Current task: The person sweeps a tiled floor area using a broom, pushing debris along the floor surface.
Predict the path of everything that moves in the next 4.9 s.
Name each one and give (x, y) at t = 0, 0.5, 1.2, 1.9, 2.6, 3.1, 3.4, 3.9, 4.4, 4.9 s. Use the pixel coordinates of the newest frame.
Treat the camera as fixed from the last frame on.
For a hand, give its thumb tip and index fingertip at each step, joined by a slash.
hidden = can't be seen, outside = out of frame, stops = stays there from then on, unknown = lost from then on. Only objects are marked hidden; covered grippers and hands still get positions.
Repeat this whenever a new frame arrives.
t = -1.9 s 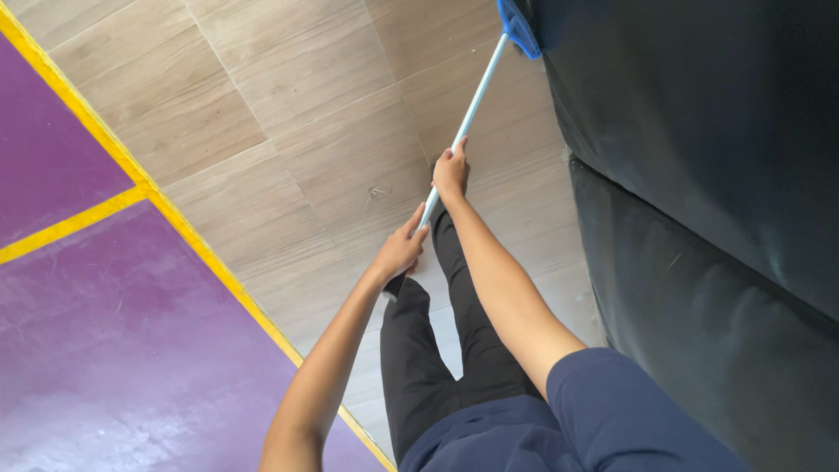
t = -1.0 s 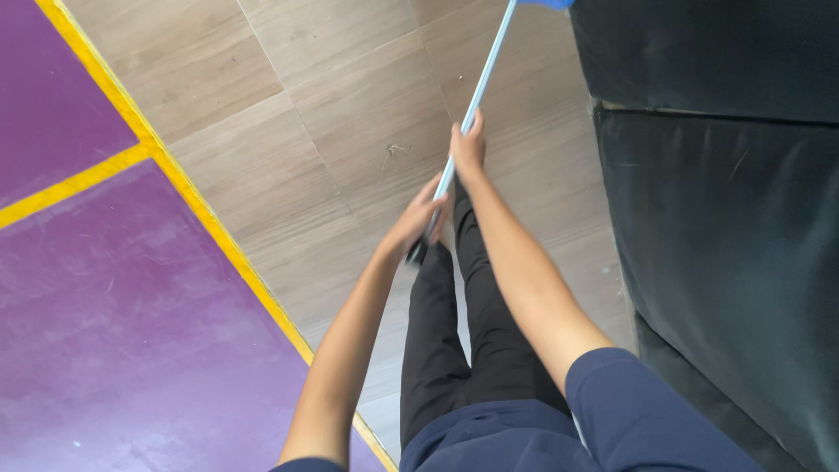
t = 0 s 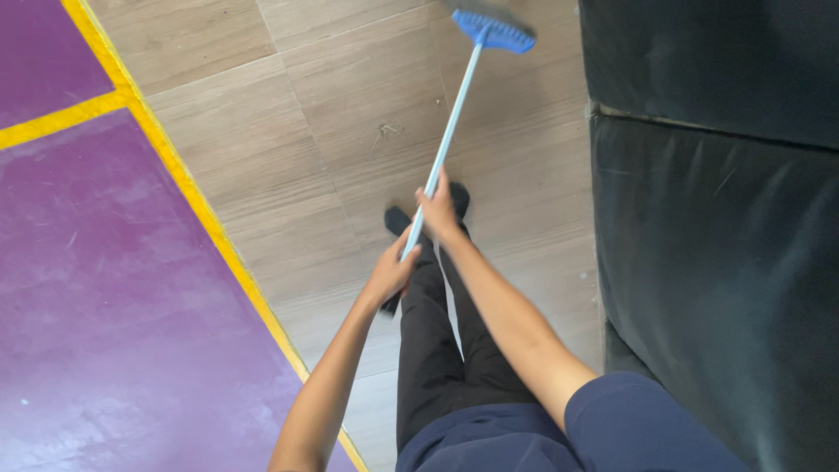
blue broom with black bristles: (448, 135) (452, 123) (400, 196) (362, 269) (504, 23) (502, 58) (505, 109) (508, 74) (527, 126) (502, 196)
left hand: (418, 248)/(416, 221) (431, 214)/(424, 192) (373, 304)/(370, 279) (347, 371)/(341, 345) (493, 132)/(481, 109) (479, 165)/(470, 137) (463, 208)/(459, 178) (485, 179)/(476, 156) (499, 224)/(493, 189) (454, 291)/(453, 262)
right hand: (419, 193)/(440, 166) (434, 163)/(448, 138) (384, 235)/(401, 210) (352, 305)/(369, 271) (489, 74)/(502, 53) (480, 109)/(494, 95) (473, 158)/(489, 146) (487, 118)/(499, 103) (511, 162)/(519, 154) (473, 225)/(486, 215)

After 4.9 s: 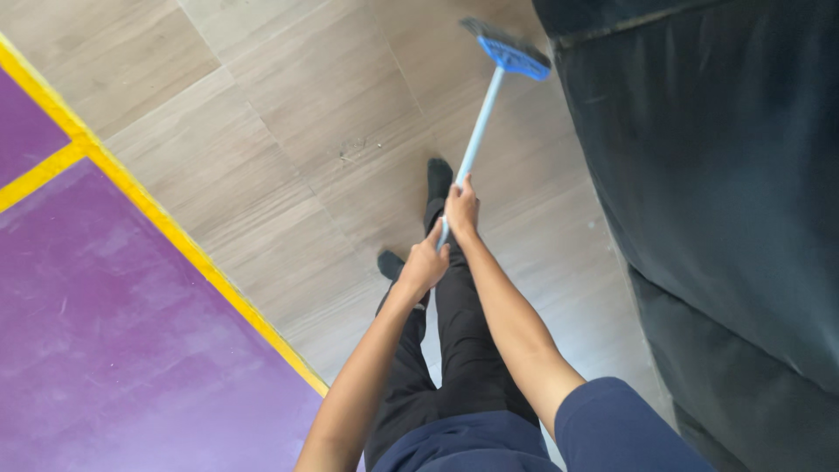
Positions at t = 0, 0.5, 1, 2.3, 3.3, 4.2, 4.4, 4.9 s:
blue broom with black bristles: (475, 142) (483, 139) (492, 126) (368, 204) (399, 234) (346, 229) (369, 226) (419, 281)
left hand: (447, 247)/(440, 220) (459, 216)/(451, 187) (469, 218)/(461, 189) (385, 279)/(379, 256) (411, 307)/(402, 284) (379, 294)/(375, 277) (396, 297)/(402, 290) (441, 313)/(433, 281)
right hand: (455, 184)/(467, 172) (468, 164)/(479, 153) (469, 167)/(484, 154) (373, 235)/(389, 206) (403, 248)/(405, 226) (364, 256)/(367, 241) (396, 262)/(399, 260) (464, 322)/(465, 315)

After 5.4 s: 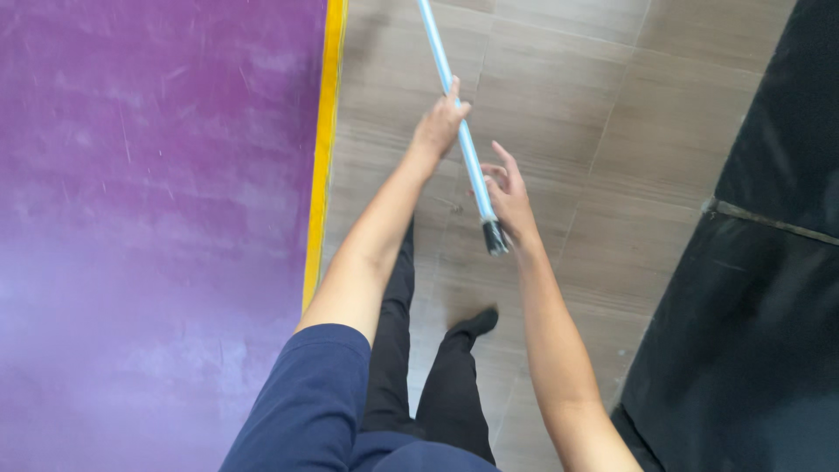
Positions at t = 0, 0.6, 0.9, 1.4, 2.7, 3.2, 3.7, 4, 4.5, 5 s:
blue broom with black bristles: (444, 76) (398, 7) (401, 51) (359, 59) (498, 201) (514, 278) (519, 326) (498, 259) (528, 338) (472, 313)
left hand: (457, 113)/(459, 112) (413, 41)/(411, 27) (434, 76)/(416, 76) (377, 79)/(371, 64) (480, 185)/(491, 168) (523, 286)/(516, 277) (526, 307)/(521, 300) (496, 250)/(493, 241) (528, 330)/(522, 324) (479, 287)/(472, 281)
right hand: (488, 168)/(494, 143) (390, 80)/(404, 74) (394, 129)/(413, 133) (347, 161)/(360, 147) (494, 282)/(510, 270) (530, 377)/(541, 382) (520, 425)/(532, 439) (498, 360)/(510, 370) (531, 428)/(542, 438) (451, 409)/(467, 412)

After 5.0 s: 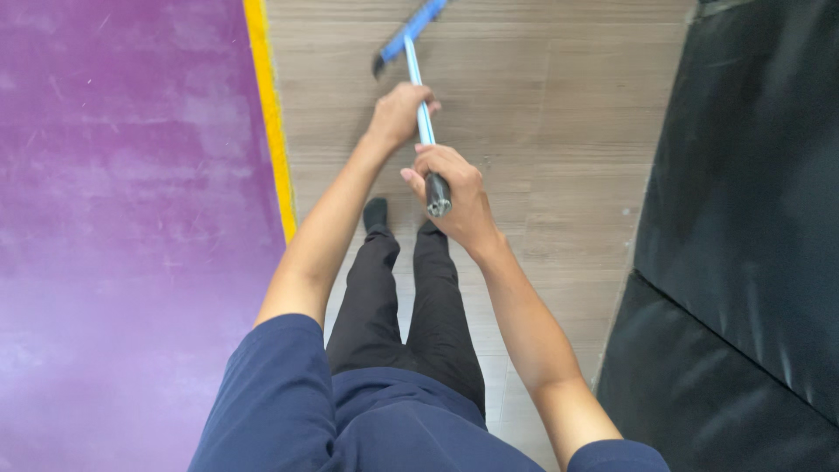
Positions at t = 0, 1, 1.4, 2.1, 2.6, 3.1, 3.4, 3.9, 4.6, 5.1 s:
blue broom with black bristles: (421, 102) (353, 161) (294, 76) (417, 223) (477, 271) (480, 240) (517, 303) (528, 241) (516, 348) (499, 319)
left hand: (436, 107)/(427, 104) (389, 165)/(379, 164) (324, 92)/(320, 89) (428, 220)/(425, 217) (484, 262)/(480, 263) (482, 251)/(485, 240) (522, 307)/(519, 297) (517, 240)/(520, 233) (513, 334)/(513, 330) (485, 316)/(494, 307)
right hand: (404, 178)/(424, 180) (355, 224)/(362, 217) (299, 166)/(311, 157) (442, 291)/(445, 287) (509, 360)/(512, 354) (502, 328)/(504, 315) (540, 386)/(543, 377) (534, 326)/(539, 327) (520, 427)/(523, 429) (494, 399)/(498, 396)

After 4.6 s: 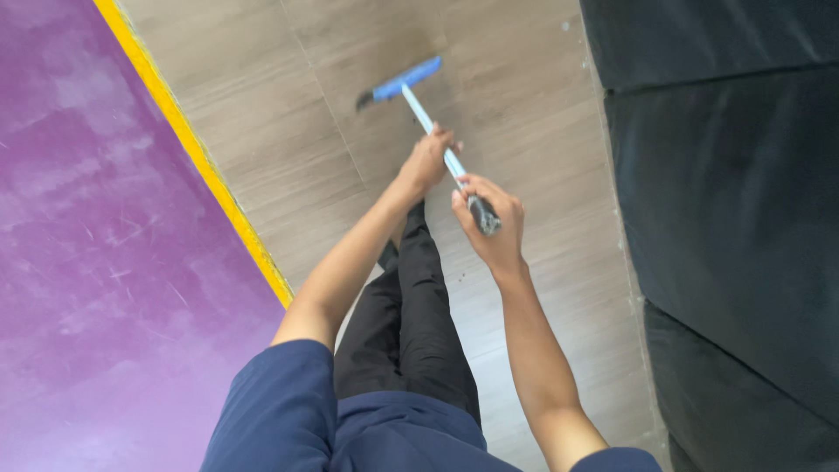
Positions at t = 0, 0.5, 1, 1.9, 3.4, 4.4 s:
blue broom with black bristles: (439, 140) (425, 141) (429, 196) outside outside outside
left hand: (453, 159)/(452, 156) (432, 176)/(435, 158) (423, 191)/(433, 206) outside outside (503, 35)/(486, 34)
right hand: (454, 197)/(462, 202) (434, 209)/(438, 204) (424, 255)/(433, 246) outside outside outside

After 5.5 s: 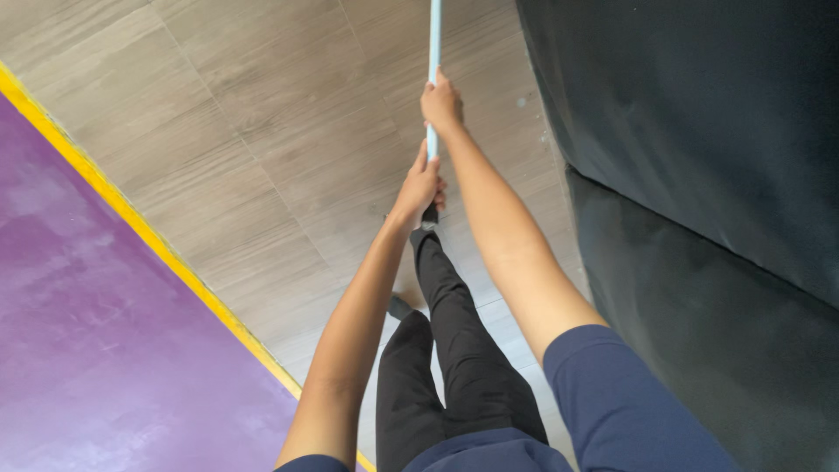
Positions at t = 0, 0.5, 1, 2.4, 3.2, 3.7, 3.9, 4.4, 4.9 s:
blue broom with black bristles: (434, 59) (419, 182) (420, 164) (425, 215) (470, 192) (482, 250) (471, 255) (465, 265) (435, 268)
left hand: (435, 159)/(427, 137) (401, 293)/(397, 268) (411, 231)/(408, 208) (423, 315)/(411, 295) (453, 261)/(449, 232) (455, 319)/(453, 294) (447, 321)/(447, 298) (445, 343)/(441, 314) (421, 360)/(414, 333)
right hand: (430, 83)/(436, 65) (406, 216)/(421, 189) (417, 186)/(438, 167) (414, 248)/(431, 221) (462, 199)/(468, 184) (474, 248)/(485, 236) (459, 255)/(466, 242) (453, 266)/(464, 252) (419, 290)/(431, 270)

